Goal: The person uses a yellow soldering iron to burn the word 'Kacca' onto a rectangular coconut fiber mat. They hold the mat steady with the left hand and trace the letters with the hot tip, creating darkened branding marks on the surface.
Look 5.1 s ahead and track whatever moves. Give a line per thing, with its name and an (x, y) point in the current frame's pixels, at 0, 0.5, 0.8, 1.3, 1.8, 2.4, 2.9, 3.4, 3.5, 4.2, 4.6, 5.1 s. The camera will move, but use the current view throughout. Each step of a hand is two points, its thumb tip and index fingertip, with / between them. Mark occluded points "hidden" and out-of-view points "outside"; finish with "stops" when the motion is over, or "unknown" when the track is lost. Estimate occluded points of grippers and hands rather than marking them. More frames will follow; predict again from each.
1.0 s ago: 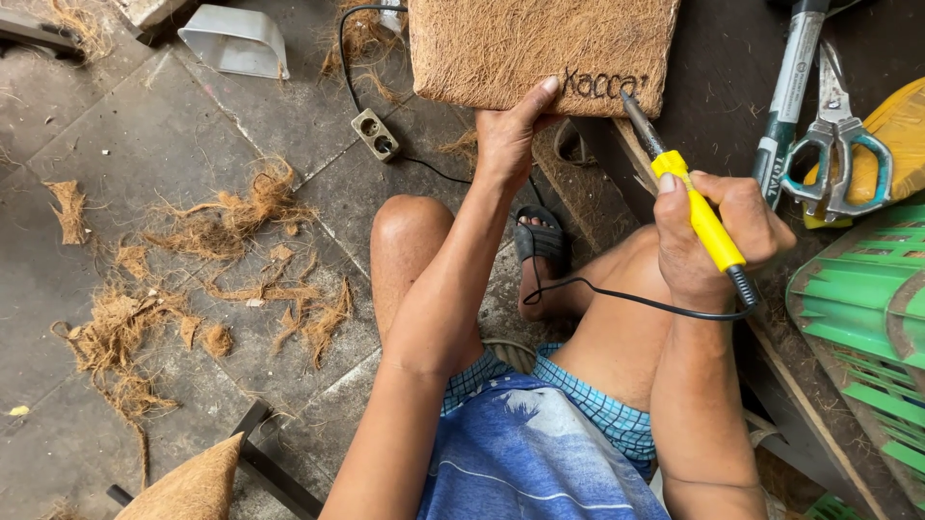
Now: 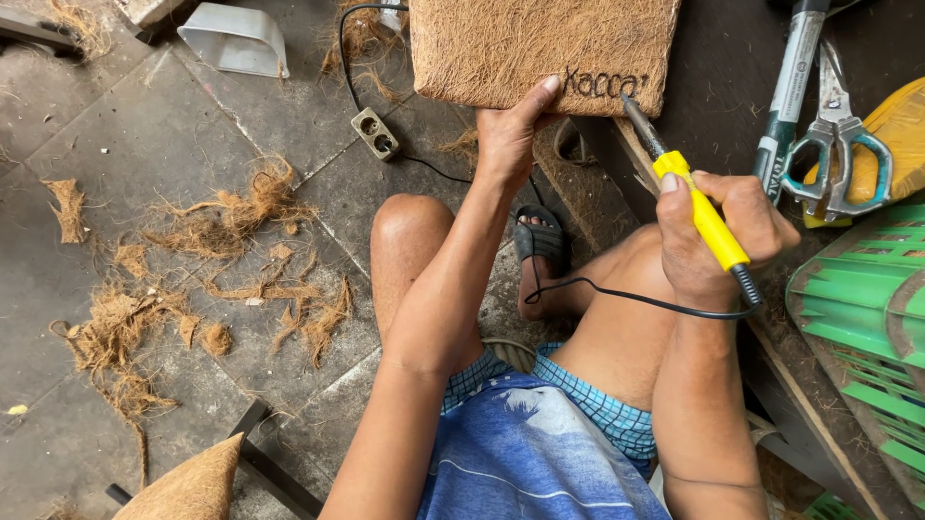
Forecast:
yellow soldering iron: (692, 202) (702, 203) (702, 204) (703, 205) (712, 200) (758, 202) (757, 177) (773, 168) (805, 151) (744, 47) (730, 52) (725, 53)
rectangular coconut fiber mat: (543, 43) (544, 44) (544, 43) (544, 44) (545, 44) (546, 38) (544, 23) (546, 29) (536, 27) (496, 2) (489, 9) (492, 11)
left hand: (554, 85)/(554, 80) (555, 85)/(546, 73) (555, 87)/(548, 74) (555, 87)/(548, 74) (555, 87)/(553, 78) (554, 85)/(549, 76) (552, 86)/(551, 78) (555, 82)/(551, 74) (543, 76)/(532, 69) (479, 42)/(477, 44) (474, 37)/(462, 31) (474, 37)/(458, 29)
right hand: (677, 177)/(698, 184) (683, 177)/(705, 183) (684, 179)/(706, 183) (686, 181)/(709, 185) (697, 175)/(718, 181) (747, 181)/(765, 182) (741, 154)/(760, 157) (753, 151)/(771, 143) (778, 138)/(804, 119) (742, 56)/(753, 26) (734, 63)/(737, 34) (733, 62)/(739, 34)

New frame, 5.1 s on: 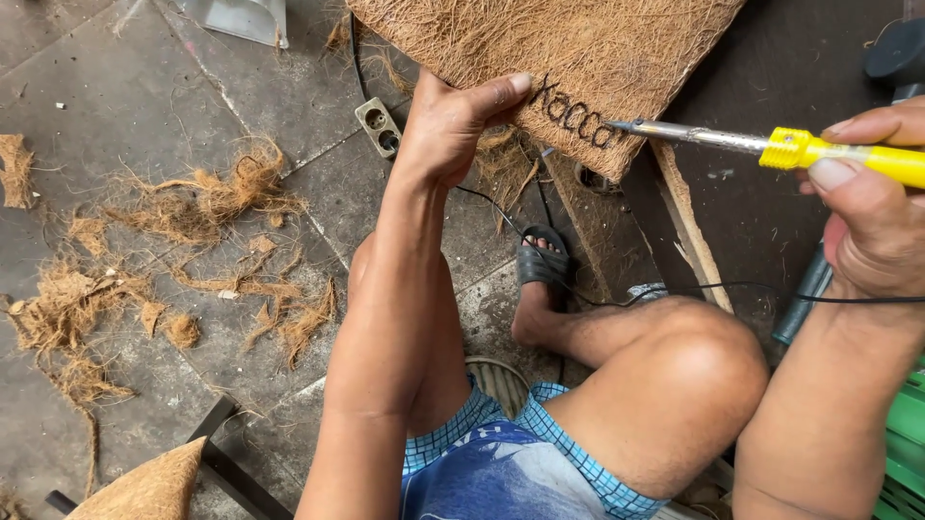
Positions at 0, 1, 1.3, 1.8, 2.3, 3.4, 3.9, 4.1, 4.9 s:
yellow soldering iron: (824, 155) (817, 148) (816, 149) (817, 150) (816, 152) (808, 218) (786, 229) (768, 250) (715, 301)
left hand: (528, 83)/(505, 62) (528, 82)/(508, 56) (529, 83)/(506, 47) (528, 82)/(504, 48) (527, 83)/(495, 54) (531, 87)/(525, 79) (532, 91)/(531, 86) stops
right hand: (834, 170)/(843, 133) (815, 155)/(836, 124) (814, 155)/(838, 125) (814, 155)/(836, 126) (813, 155)/(836, 129) (803, 213)/(833, 199) (770, 215)/(808, 204) (739, 228)/(776, 223) (690, 281)/(723, 280)

